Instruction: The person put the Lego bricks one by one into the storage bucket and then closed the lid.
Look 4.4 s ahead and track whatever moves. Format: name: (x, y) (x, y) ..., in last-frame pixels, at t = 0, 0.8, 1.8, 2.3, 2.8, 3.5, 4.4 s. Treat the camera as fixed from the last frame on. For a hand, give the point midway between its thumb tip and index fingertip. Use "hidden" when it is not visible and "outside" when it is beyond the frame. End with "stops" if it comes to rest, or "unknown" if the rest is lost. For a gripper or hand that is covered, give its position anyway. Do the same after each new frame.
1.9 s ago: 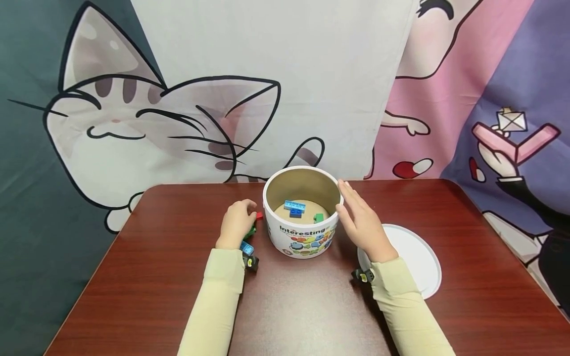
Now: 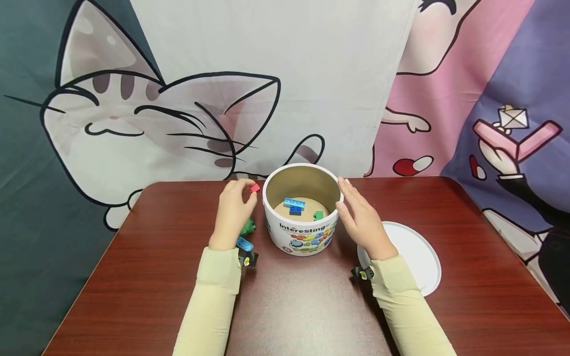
small red brick: (255, 188) (273, 184) (307, 192) (304, 216) stops
left hand: (252, 189) (272, 185) (308, 192) (306, 183) (270, 176) (248, 206) (249, 226)

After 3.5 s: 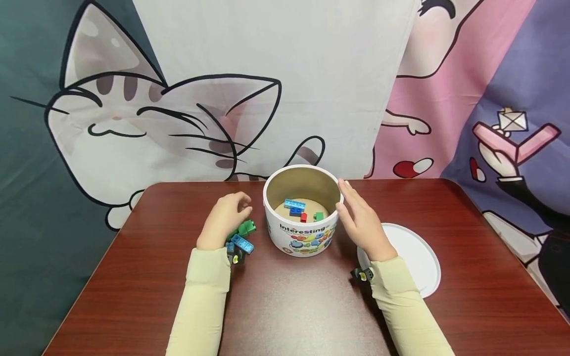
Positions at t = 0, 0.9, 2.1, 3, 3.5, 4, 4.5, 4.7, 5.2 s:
green brick: (249, 225) (250, 224) (251, 203) (257, 184) (284, 185) (305, 185) (309, 193) (312, 207) (312, 207)
left hand: (249, 207) (250, 227) (253, 204) (258, 183) (286, 185) (309, 186) (311, 189) (310, 183) (287, 172)

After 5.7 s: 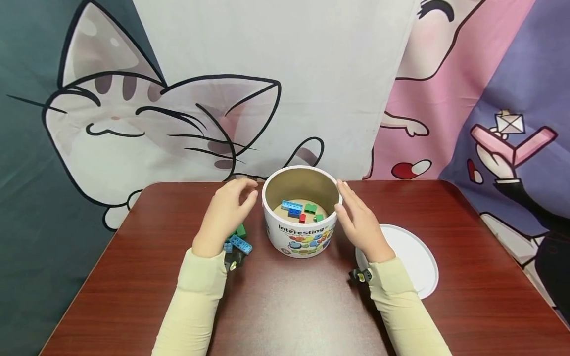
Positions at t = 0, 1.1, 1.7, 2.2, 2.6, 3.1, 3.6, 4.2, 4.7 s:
green brick: (228, 234) (228, 234) (231, 231) (229, 221) (233, 211) (243, 204) (252, 198) (278, 195) (303, 184)
left hand: (255, 190) (229, 230) (227, 230) (227, 219) (231, 211) (242, 202) (251, 197) (277, 194) (305, 183)

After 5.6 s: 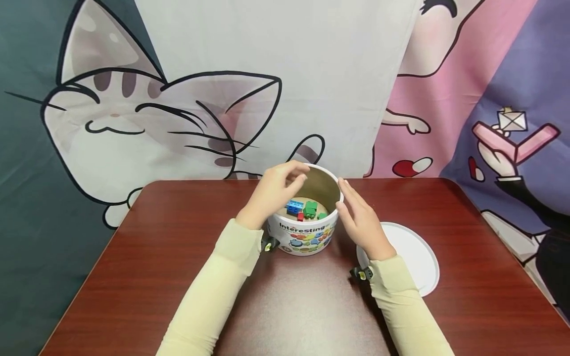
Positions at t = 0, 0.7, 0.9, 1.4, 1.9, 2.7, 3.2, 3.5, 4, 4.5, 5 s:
green brick: (241, 228) (241, 228) (241, 228) (241, 228) (241, 228) (241, 219) (246, 208) (248, 200) (248, 191) (258, 186) (269, 185)
left hand: (307, 174) (255, 188) (245, 195) (240, 218) (242, 229) (244, 221) (248, 210) (248, 201) (248, 190) (256, 185) (267, 185)

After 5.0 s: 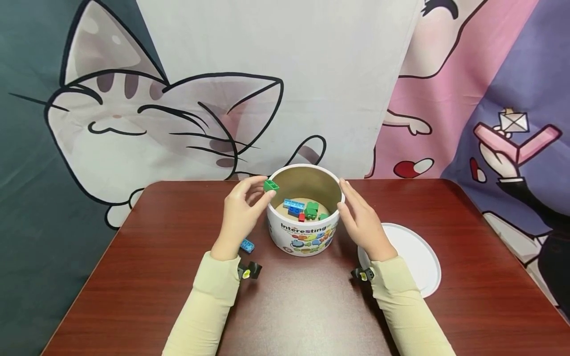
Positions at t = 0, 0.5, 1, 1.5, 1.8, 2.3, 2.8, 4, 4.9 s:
green brick: (271, 186) (302, 184) (311, 192) (305, 203) stops
small light blue brick: (230, 246) (230, 246) (230, 246) (230, 246) (230, 246) (230, 246) (230, 246) (229, 242) (242, 218)
left hand: (269, 185) (303, 184) (314, 190) (304, 177) (287, 172) (254, 195) (236, 233) (226, 244) (241, 219)

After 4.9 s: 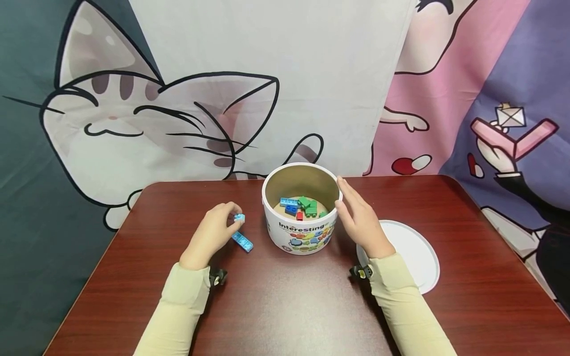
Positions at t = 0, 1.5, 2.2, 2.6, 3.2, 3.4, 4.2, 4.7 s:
small light blue brick: (240, 218) (267, 177) (280, 184) hidden hidden hidden hidden hidden
left hand: (239, 219) (268, 177) (281, 181) (279, 180) (247, 190) (244, 203) (244, 244) (244, 245)

